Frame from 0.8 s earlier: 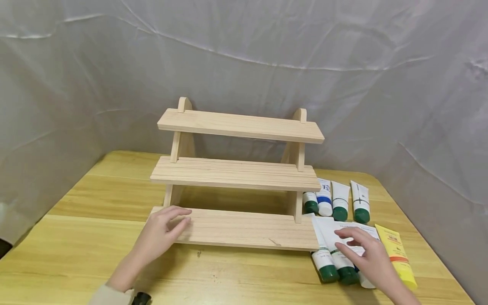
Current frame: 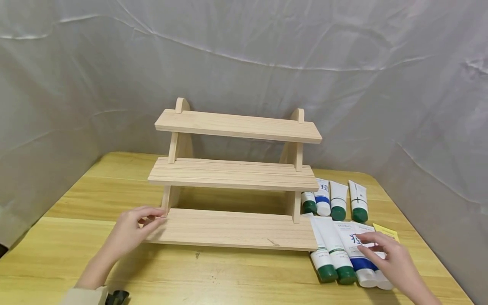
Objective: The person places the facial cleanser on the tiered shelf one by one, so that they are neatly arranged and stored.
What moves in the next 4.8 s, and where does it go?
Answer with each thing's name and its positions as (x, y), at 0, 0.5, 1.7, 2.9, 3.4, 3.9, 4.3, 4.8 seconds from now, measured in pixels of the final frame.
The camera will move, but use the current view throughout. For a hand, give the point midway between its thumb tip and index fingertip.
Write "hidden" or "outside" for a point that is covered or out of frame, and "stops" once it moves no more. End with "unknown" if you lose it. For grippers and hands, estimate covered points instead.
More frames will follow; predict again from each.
yellow facial cleanser tube: (389, 236) (389, 236) (389, 236) (392, 257) (392, 256) (397, 236) (396, 215) (377, 193)
right hand: (357, 242) (373, 245) (400, 252) (392, 255) (392, 254) (393, 236) (391, 216) (370, 199)

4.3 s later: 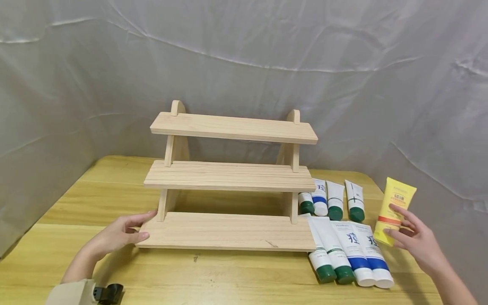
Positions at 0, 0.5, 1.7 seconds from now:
yellow facial cleanser tube: (393, 213) (373, 190) hidden
right hand: (387, 215) (367, 198) unknown

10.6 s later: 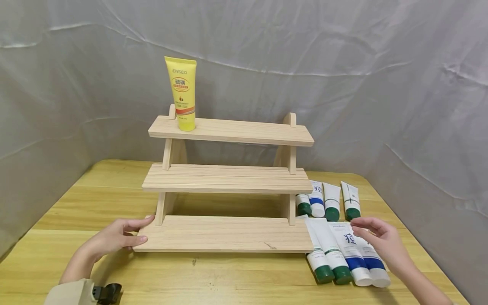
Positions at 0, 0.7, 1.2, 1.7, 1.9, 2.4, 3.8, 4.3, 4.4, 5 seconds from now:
white and blue facial cleanser tube: (369, 255) (369, 255) (369, 255) (369, 255) (371, 256) (371, 253) (369, 216) (356, 198) (352, 194) (330, 174)
right hand: (354, 224) (371, 243) (374, 250) (369, 249) (370, 251) (371, 249) (371, 214) (358, 199) (355, 196) (333, 173)

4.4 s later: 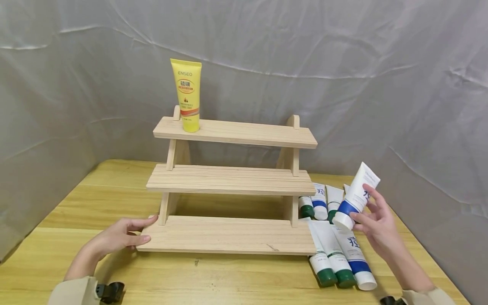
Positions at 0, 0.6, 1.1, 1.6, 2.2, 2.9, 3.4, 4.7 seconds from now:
white and blue facial cleanser tube: (355, 197) (333, 175) (315, 156) (293, 135) (278, 113) (261, 103) (253, 102) (232, 97)
right hand: (358, 199) (336, 176) (316, 157) (295, 139) (276, 121) (258, 117) (252, 116) (237, 117)

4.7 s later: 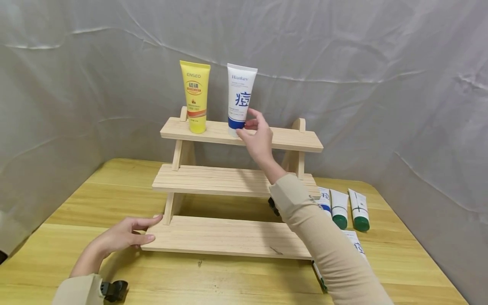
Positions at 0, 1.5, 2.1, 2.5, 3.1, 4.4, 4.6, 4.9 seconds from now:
right hand: (244, 119) (273, 153) (301, 173) (318, 187) (336, 207) (361, 249) (362, 253) (361, 254)

